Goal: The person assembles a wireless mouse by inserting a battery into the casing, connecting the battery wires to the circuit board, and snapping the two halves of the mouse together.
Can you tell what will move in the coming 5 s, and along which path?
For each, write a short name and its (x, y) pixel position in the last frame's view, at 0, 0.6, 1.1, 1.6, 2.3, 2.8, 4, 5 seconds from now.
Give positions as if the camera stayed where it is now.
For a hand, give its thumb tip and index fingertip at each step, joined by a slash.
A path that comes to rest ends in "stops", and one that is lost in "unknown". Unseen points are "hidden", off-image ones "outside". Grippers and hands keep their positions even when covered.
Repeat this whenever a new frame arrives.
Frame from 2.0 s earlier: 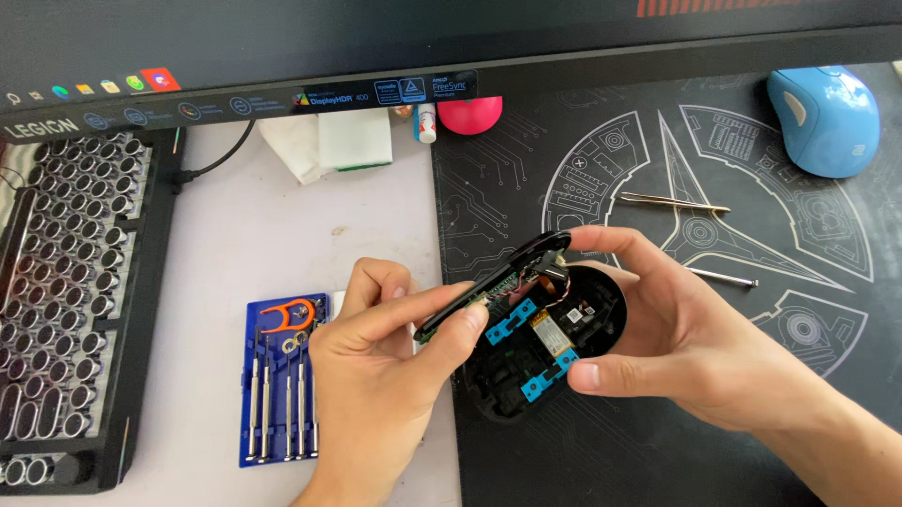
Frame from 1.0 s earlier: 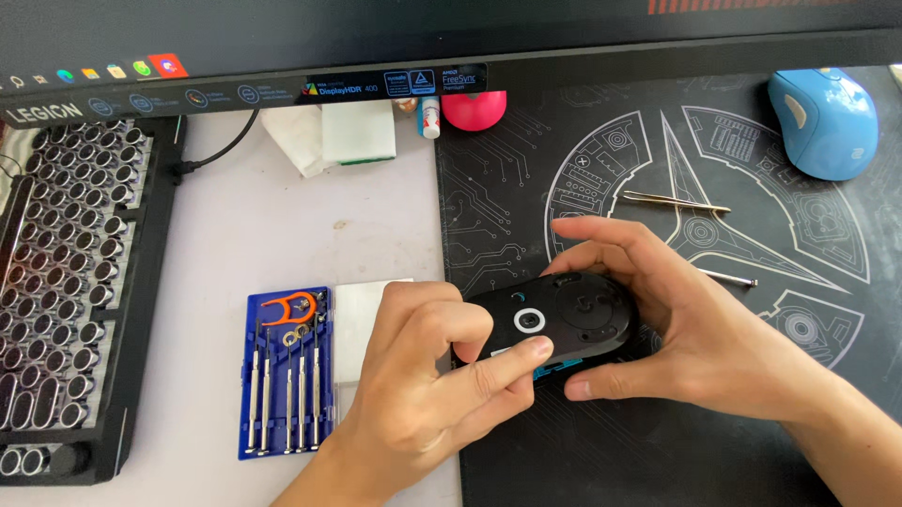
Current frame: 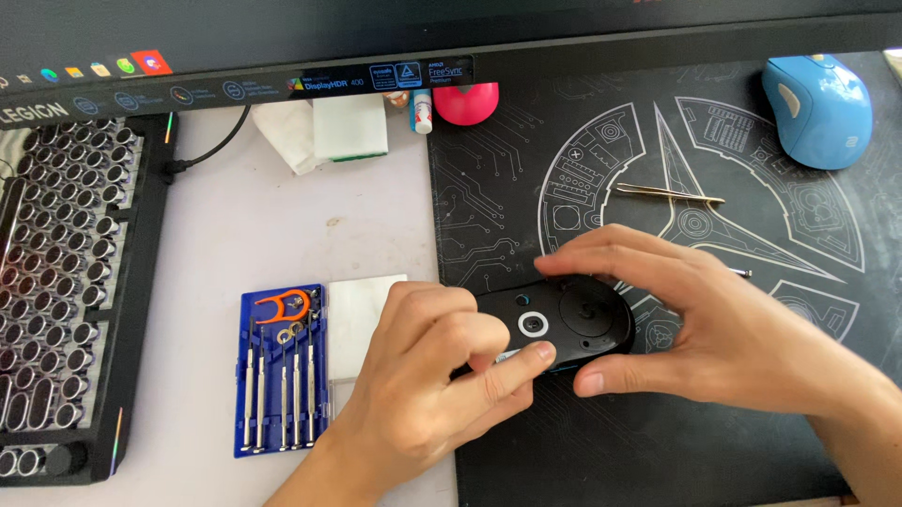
black mouse base plate with circuit board: (547, 323) (554, 335) (550, 337) (548, 335) (562, 326) (572, 333) (555, 336) (556, 340)
black mouse top shell: (552, 355) (554, 358) (542, 357) (529, 350) (526, 330) (511, 349) stops
left hand: (533, 358)/(545, 345) (545, 358)/(555, 356) (546, 397)/(560, 330) (505, 398)/(509, 243) (552, 421)/(508, 244) (559, 427)/(513, 278) (561, 415)/(511, 273) (562, 422)/(516, 278)
right hand: (579, 393)/(537, 269) (579, 401)/(543, 291) (568, 399)/(546, 287) (570, 413)/(553, 289) (574, 390)/(556, 283) (578, 396)/(553, 280) (579, 408)/(556, 285) (570, 410)/(551, 292)

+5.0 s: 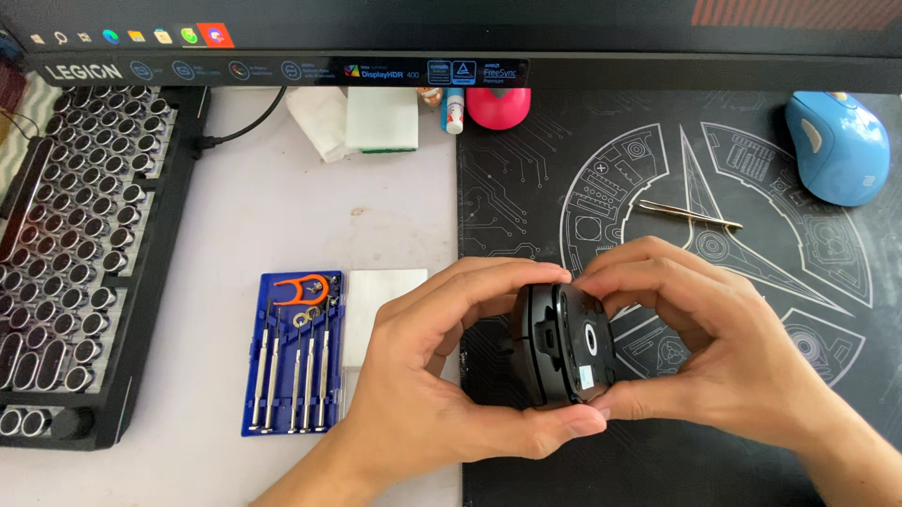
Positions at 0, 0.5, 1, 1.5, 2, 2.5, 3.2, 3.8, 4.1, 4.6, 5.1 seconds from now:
black mouse base plate with circuit board: (586, 341) (585, 329) (583, 332) (579, 341) (562, 299) (526, 262) (536, 262) (520, 299) (540, 337) (544, 358) (547, 361)
black mouse top shell: (537, 346) (519, 328) (522, 332) (527, 347) (529, 321) (530, 295) (541, 294) (518, 275) (538, 305) (545, 321) (548, 325)
left hand: (594, 419)/(560, 275) (578, 415)/(542, 260) (579, 410)/(552, 265) (579, 427)/(555, 280) (549, 369)/(507, 241) (483, 264)/(471, 234) (497, 274)/(483, 235) (521, 312)/(505, 236) (549, 346)/(536, 264) (553, 358)/(543, 274) (553, 360)/(548, 282)
right hand: (589, 413)/(579, 296) (591, 426)/(585, 279) (586, 411)/(578, 283) (577, 403)/(584, 288) (622, 427)/(595, 224) (599, 324)/(578, 264) (612, 311)/(589, 259) (609, 335)/(583, 304) (595, 364)/(591, 265) (596, 364)/(603, 298) (602, 363)/(608, 309)

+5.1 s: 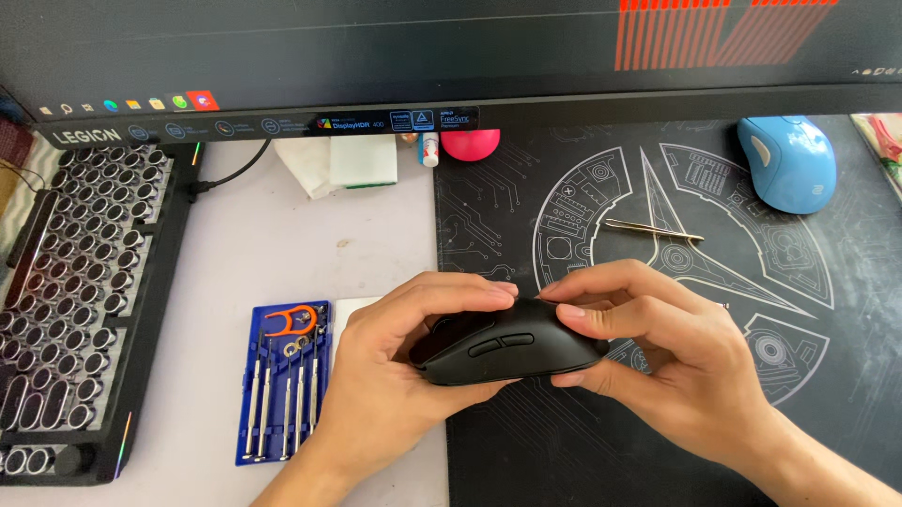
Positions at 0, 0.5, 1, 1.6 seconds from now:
black mouse base plate with circuit board: (510, 376) (514, 376) (521, 370) (506, 399)
black mouse top shell: (510, 342) (514, 340) (520, 335) (507, 363)
left hand: (516, 375)/(504, 303) (521, 394)/(513, 301) (525, 399)/(513, 287) (534, 433)/(511, 330)
right hand: (563, 375)/(564, 325) (572, 368)/(568, 319) (583, 358)/(580, 309) (574, 353)/(562, 324)

